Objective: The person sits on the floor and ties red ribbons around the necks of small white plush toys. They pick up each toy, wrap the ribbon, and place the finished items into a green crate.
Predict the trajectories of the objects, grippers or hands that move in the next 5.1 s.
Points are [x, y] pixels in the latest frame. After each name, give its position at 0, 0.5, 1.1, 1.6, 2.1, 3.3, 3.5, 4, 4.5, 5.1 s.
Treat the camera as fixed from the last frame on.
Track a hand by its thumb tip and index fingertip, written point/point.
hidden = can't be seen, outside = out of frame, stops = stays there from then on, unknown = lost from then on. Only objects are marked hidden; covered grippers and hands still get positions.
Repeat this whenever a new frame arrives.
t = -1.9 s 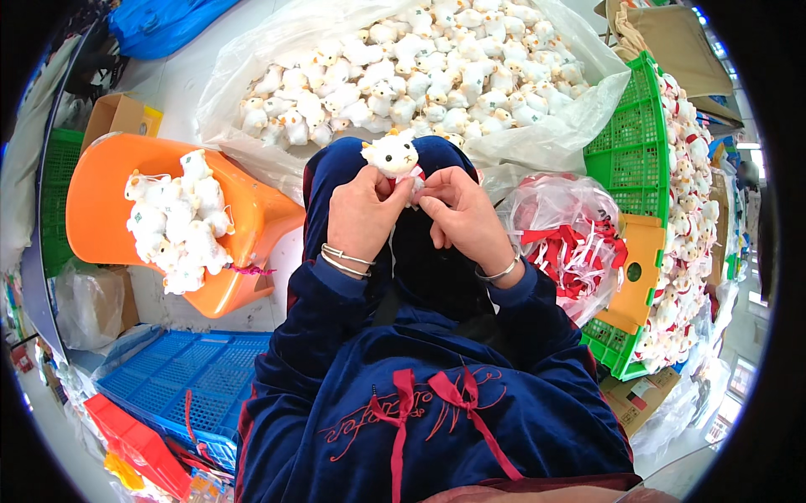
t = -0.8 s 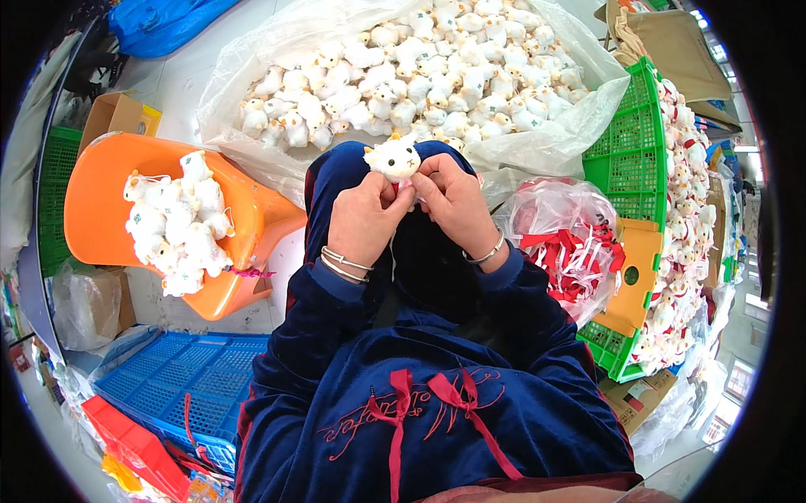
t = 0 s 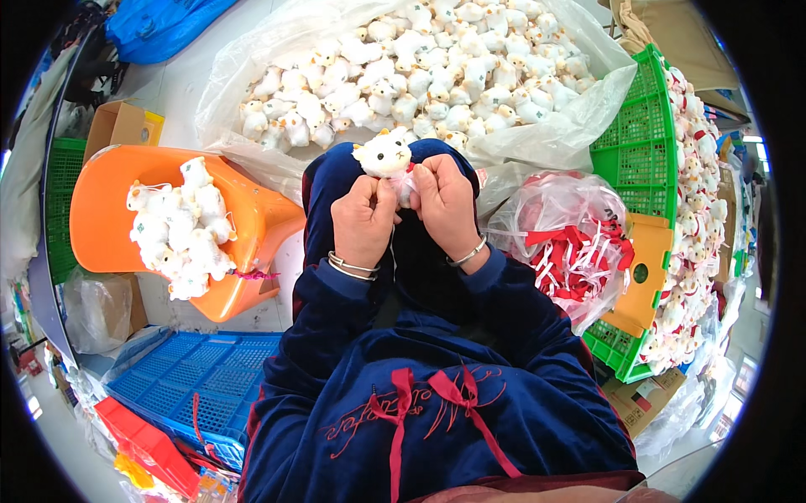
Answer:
white plush toy with red ribbon: [389, 162] [390, 168] [390, 168] [389, 164] [374, 177] [669, 281] [664, 273] hidden hidden hidden
left hand: [388, 180]/[386, 197] [357, 169]/[362, 171] [404, 182]/[383, 166] [409, 197]/[382, 158] [407, 215]/[365, 177] [398, 227]/[409, 214] [405, 224]/[414, 214] [372, 207]/[377, 199] [353, 201]/[355, 195] [360, 203]/[361, 201]
right hand: [416, 168]/[418, 178] [425, 157]/[418, 167] [411, 172]/[415, 175] [432, 176]/[436, 169] [404, 196]/[410, 192] [665, 278]/[673, 283] [653, 277]/[669, 286] [675, 211]/[701, 227] [681, 182]/[685, 182] [683, 208]/[692, 195]

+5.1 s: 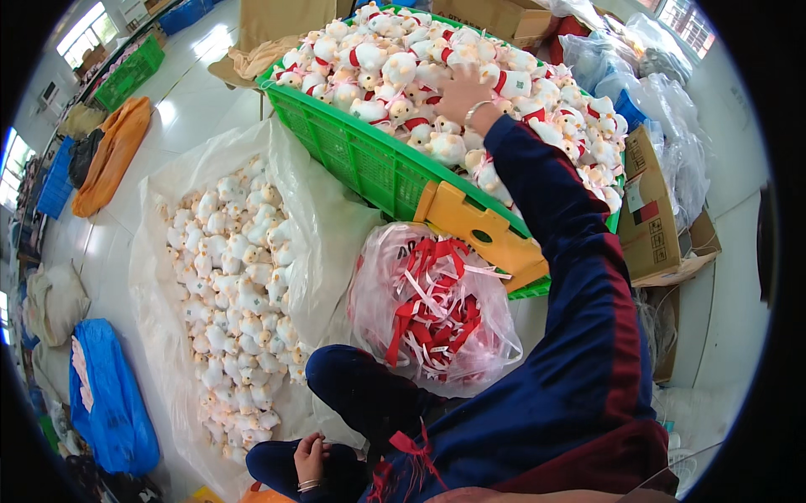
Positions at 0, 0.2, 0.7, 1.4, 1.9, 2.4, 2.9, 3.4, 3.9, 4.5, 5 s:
red ribbon with white ends: hidden hidden hidden hidden hidden [438, 271] [355, 417] [316, 472] [328, 483] [287, 431] [288, 499]
left hand: [318, 440]/[319, 435] [319, 439]/[319, 433] [329, 453]/[326, 445] outside outside outside [325, 490]/[307, 479] [311, 478]/[315, 474] [325, 491]/[326, 486] outside outside
right hand: [448, 103]/[438, 80] [496, 98]/[487, 74] [447, 76]/[447, 66] [354, 189]/[355, 187] [433, 284]/[433, 275] [443, 264]/[444, 256] [356, 399]/[367, 411] [297, 450]/[320, 455] [319, 480]/[324, 474] [282, 423]/[292, 424] [305, 498]/[304, 496]

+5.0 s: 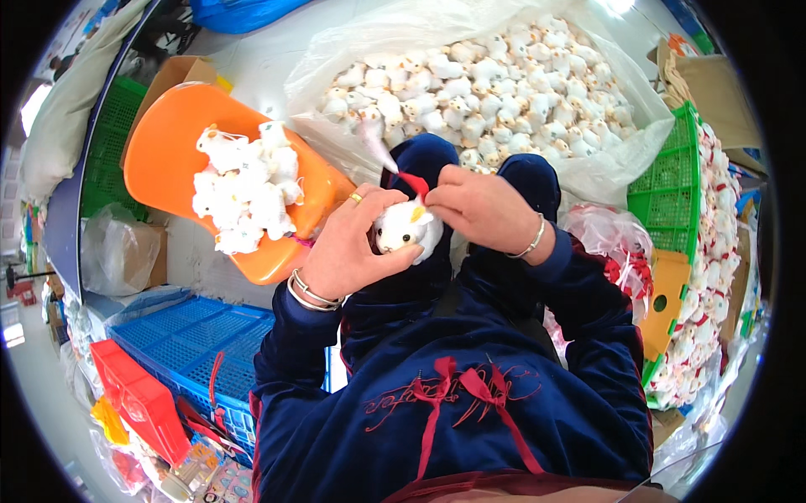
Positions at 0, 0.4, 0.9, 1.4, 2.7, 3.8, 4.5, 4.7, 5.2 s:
white plush toy: [408, 230] [458, 224] [490, 244] [503, 245] [474, 249] [473, 217] [472, 207] [475, 206] [485, 204]
red ribbon with white ends: [414, 184] [434, 185] [467, 228] [471, 230] [447, 242] [450, 218] [454, 208] [459, 210] [483, 199]
left hand: [409, 249]/[403, 198] [468, 240]/[456, 205] [467, 239]/[476, 228] [475, 242]/[471, 243] [478, 253]/[482, 247] [476, 225]/[476, 216] [469, 214]/[450, 210] [472, 214]/[457, 212] [485, 205]/[477, 199]
right hand: [439, 209]/[436, 206] [445, 254]/[455, 226] [497, 259]/[479, 228] [514, 259]/[490, 225] [487, 235]/[477, 210] [503, 221]/[503, 220] [495, 206]/[495, 202] [498, 209]/[500, 205] [501, 203]/[501, 202]

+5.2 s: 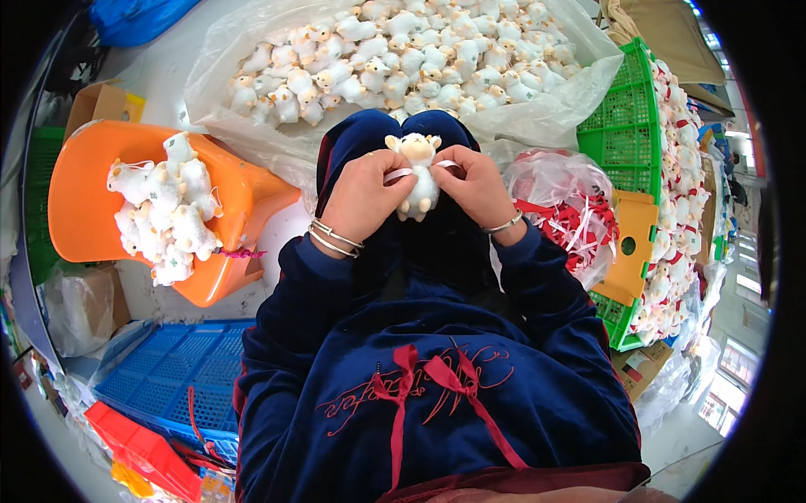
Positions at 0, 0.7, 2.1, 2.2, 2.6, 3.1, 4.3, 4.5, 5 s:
red ribbon with white ends: [411, 170] [428, 161] [426, 162] [426, 162] [425, 163] [417, 153] [417, 163] [419, 157] [397, 162]
left hand: [413, 177]/[404, 171] [419, 155]/[426, 168] [418, 176]/[411, 171] [418, 177]/[411, 172] [416, 166]/[411, 162] [413, 162]/[409, 154] [406, 171]/[408, 158] [405, 173]/[405, 161] [387, 169]/[386, 164]
right hand: [432, 171]/[432, 169] [435, 171]/[435, 169] [447, 145]/[444, 143] [449, 148]/[443, 144] [453, 172]/[441, 174] [441, 149]/[426, 156] [433, 162]/[429, 164] [446, 141]/[440, 147] [419, 153]/[425, 150]

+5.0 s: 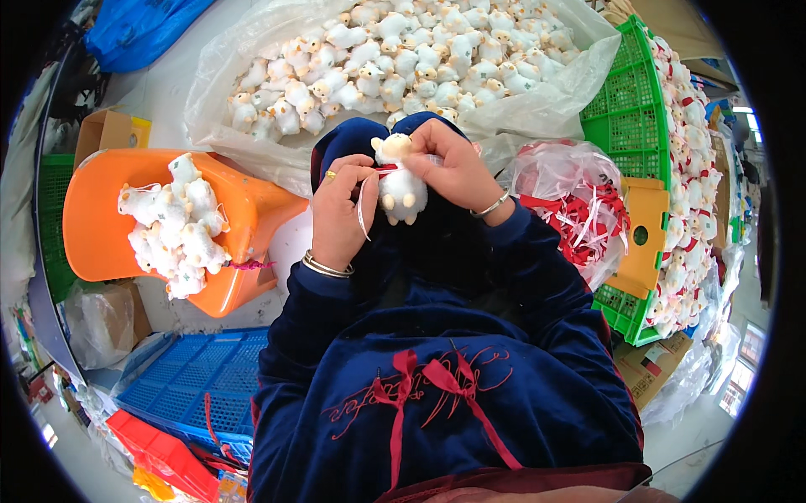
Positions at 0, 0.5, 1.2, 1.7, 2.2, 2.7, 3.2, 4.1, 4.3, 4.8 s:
white plush toy: [399, 177] [400, 174] [403, 178] [405, 177] [412, 175] [418, 173] [416, 174] [426, 174] stops
red ribbon with white ends: [385, 169] [398, 177] [403, 172] [414, 166] [424, 166] [429, 159] [427, 163] [441, 169] [441, 166] [447, 168]
left hand: [376, 176]/[375, 172] [386, 181]/[401, 181] [402, 177]/[405, 174] [410, 173]/[411, 167] [416, 169]/[416, 167] [422, 165]/[423, 169] [420, 170]/[422, 170] [434, 168]/[435, 170] [436, 168]/[437, 171] [444, 177]/[444, 176]
right hand: [407, 158]/[413, 154] [399, 175]/[403, 166] [410, 169]/[411, 170] [421, 156]/[418, 162] [436, 161]/[442, 178] [439, 163]/[446, 171] [441, 173]/[447, 178] [445, 175]/[444, 177] [444, 173]/[444, 165] [450, 162]/[447, 158]

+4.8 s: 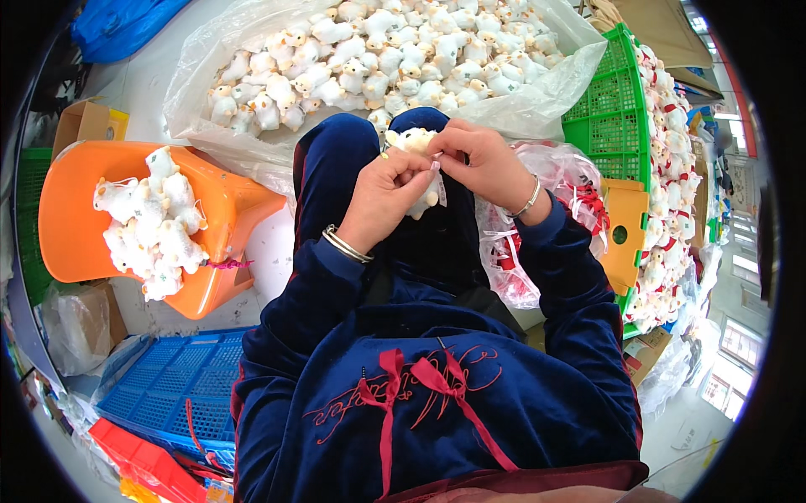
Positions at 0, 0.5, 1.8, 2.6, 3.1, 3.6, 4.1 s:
right hand: [438, 160]/[435, 156] [428, 160]/[430, 158] [437, 172]/[435, 171] [431, 166]/[433, 160] [434, 174]/[436, 166] stops

